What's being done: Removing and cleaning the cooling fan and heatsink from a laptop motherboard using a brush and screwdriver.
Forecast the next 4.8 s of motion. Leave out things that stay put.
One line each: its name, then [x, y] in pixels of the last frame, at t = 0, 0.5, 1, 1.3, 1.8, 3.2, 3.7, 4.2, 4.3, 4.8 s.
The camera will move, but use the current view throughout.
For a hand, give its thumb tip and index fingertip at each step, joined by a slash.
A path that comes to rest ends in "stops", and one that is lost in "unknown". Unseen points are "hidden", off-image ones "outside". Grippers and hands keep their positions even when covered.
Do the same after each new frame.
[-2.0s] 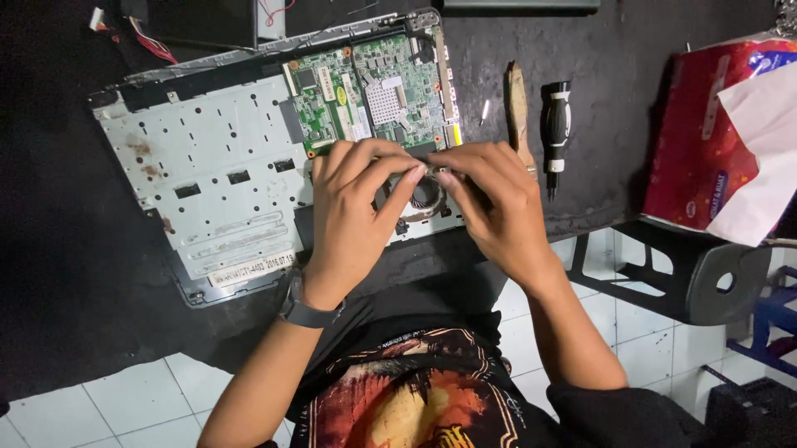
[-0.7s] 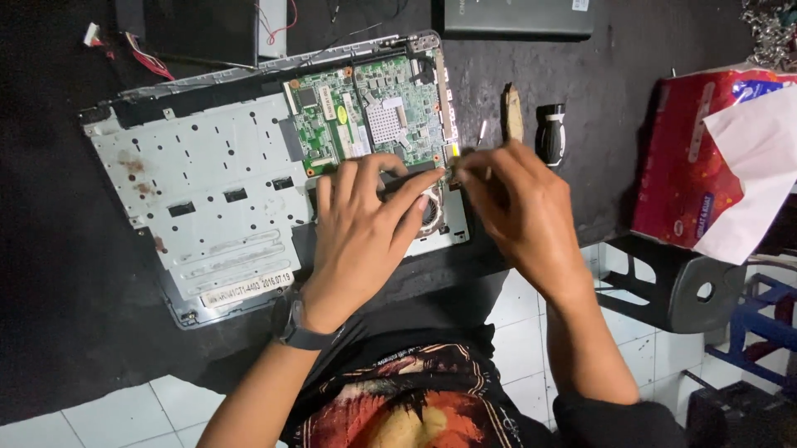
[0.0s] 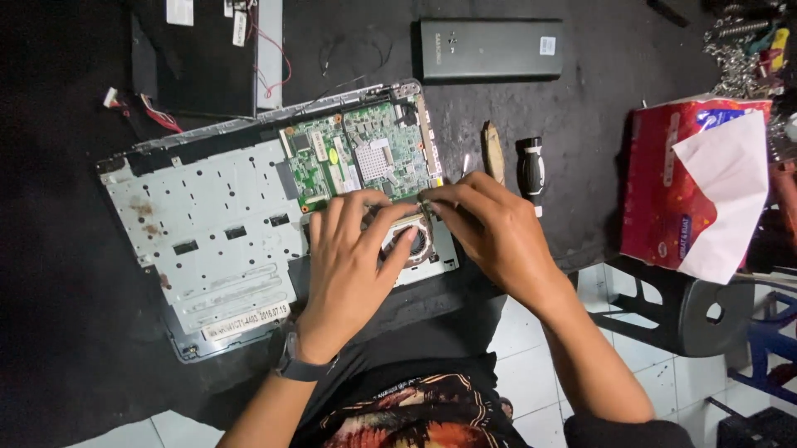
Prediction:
right hand: [438, 203]/[426, 197] [431, 202]/[428, 204] [432, 206]/[433, 205] [437, 207]/[439, 207] [435, 209]/[435, 204] [438, 215]/[440, 216] [431, 220]/[435, 216] [441, 220]/[432, 211] [444, 217]/[436, 207] [440, 212]/[430, 205]

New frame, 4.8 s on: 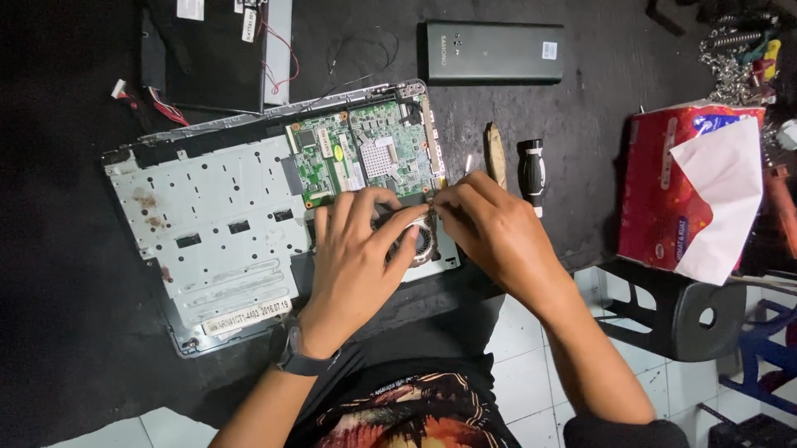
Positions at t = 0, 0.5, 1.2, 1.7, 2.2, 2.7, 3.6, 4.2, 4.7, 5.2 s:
black and white screwdriver: [533, 175] [533, 175] [533, 175] [533, 175] [533, 175] [542, 182] [582, 42] outside outside [564, 3]
right hand: [442, 211]/[433, 203] [450, 207]/[447, 200] [449, 201]/[439, 198] [449, 203]/[443, 204] [475, 194]/[467, 183] [542, 196]/[550, 192] [530, 54]/outside [525, 2]/outside [531, 5]/outside [523, 11]/outside

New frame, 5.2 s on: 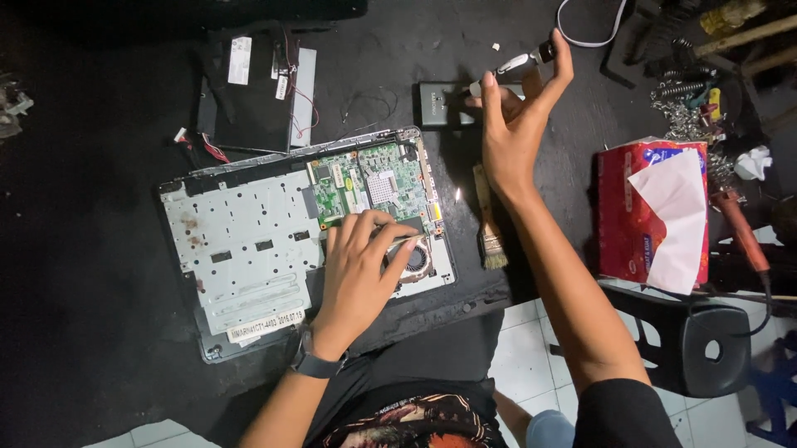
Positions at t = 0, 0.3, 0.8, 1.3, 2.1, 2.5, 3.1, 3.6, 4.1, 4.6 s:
black and white screwdriver: [513, 67] [509, 67] [512, 71] [510, 94] [465, 201] [498, 263] [519, 324] [506, 317] [500, 313] [508, 323]
left hand: [411, 245]/[412, 235] [410, 243]/[410, 231] [410, 244]/[410, 232] [408, 241]/[404, 222] [394, 243]/[392, 239] [394, 268]/[379, 281] [408, 316]/[379, 308] [406, 318]/[379, 311] [423, 322]/[385, 310] [420, 314]/[391, 305]
right hand: [491, 73]/[554, 37] [486, 74]/[549, 35] [489, 79]/[553, 40] [492, 100]/[558, 60] [449, 211]/[501, 167] [473, 273]/[555, 257] [485, 332]/[495, 305] [477, 324]/[530, 292] [579, 307]/[465, 311] [468, 339]/[465, 314]

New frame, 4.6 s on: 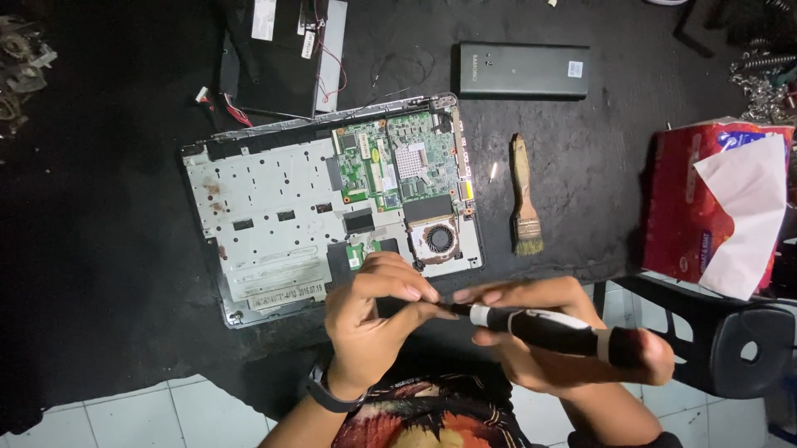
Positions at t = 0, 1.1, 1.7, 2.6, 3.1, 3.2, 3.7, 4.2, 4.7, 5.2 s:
black and white screwdriver: [545, 330] [507, 253] [482, 266] [495, 273] [498, 266] [492, 271] [487, 269] [490, 274] [488, 273] [612, 46]
left hand: [444, 305]/[414, 294] [433, 249]/[434, 216] stops
right hand: [494, 335]/[493, 308] [478, 257]/[536, 235] [460, 269]/[490, 258] [462, 277]/[515, 275] [460, 269]/[518, 262] [463, 268]/[511, 265] [461, 263]/[504, 264] [464, 272]/[501, 271] [467, 276]/[507, 281] [577, 50]/[676, 28]

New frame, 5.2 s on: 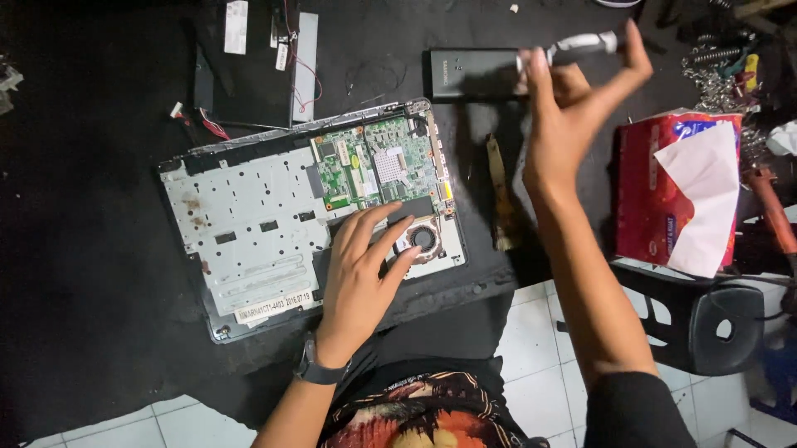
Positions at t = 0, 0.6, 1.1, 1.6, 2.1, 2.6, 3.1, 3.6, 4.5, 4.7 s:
black and white screwdriver: [570, 47] [539, 40] [538, 39] [537, 40] [536, 40] [536, 39] [534, 28] [535, 28] [530, 25] [529, 25]
right hand: [539, 52]/[625, 29] [513, 44]/[588, 14] [511, 42]/[586, 14] [510, 43]/[584, 14] [511, 42]/[583, 15] [510, 43]/[585, 13] [504, 32]/[579, 0] [505, 33]/outside [498, 30]/outside [496, 29]/outside

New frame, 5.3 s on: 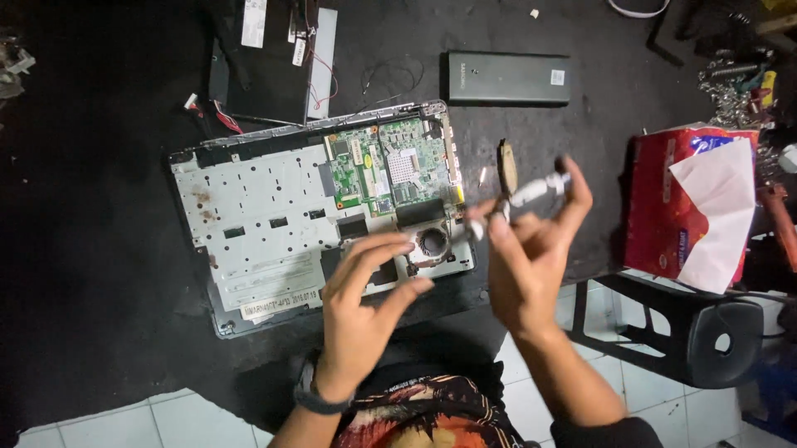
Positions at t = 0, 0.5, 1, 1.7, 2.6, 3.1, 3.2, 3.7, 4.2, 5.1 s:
black and white screwdriver: [521, 198] [539, 248] [514, 308] [496, 327] [467, 260] [454, 263] [448, 267] [432, 283] [438, 283] [433, 288]
left hand: [428, 284]/[408, 248] [424, 284]/[422, 272] [430, 296]/[422, 286] [429, 298]/[422, 282] [402, 253]/[403, 234] [407, 247]/[402, 227] [408, 249]/[402, 228] [406, 252]/[402, 229] stops
right hand: [488, 226]/[561, 161] [494, 255]/[591, 230] [471, 307]/[476, 289] [460, 309]/[550, 351] [450, 280]/[521, 253] [430, 270]/[476, 239] [421, 272]/[462, 242] [427, 282]/[433, 278] [421, 287]/[454, 280] [411, 298]/[443, 284]

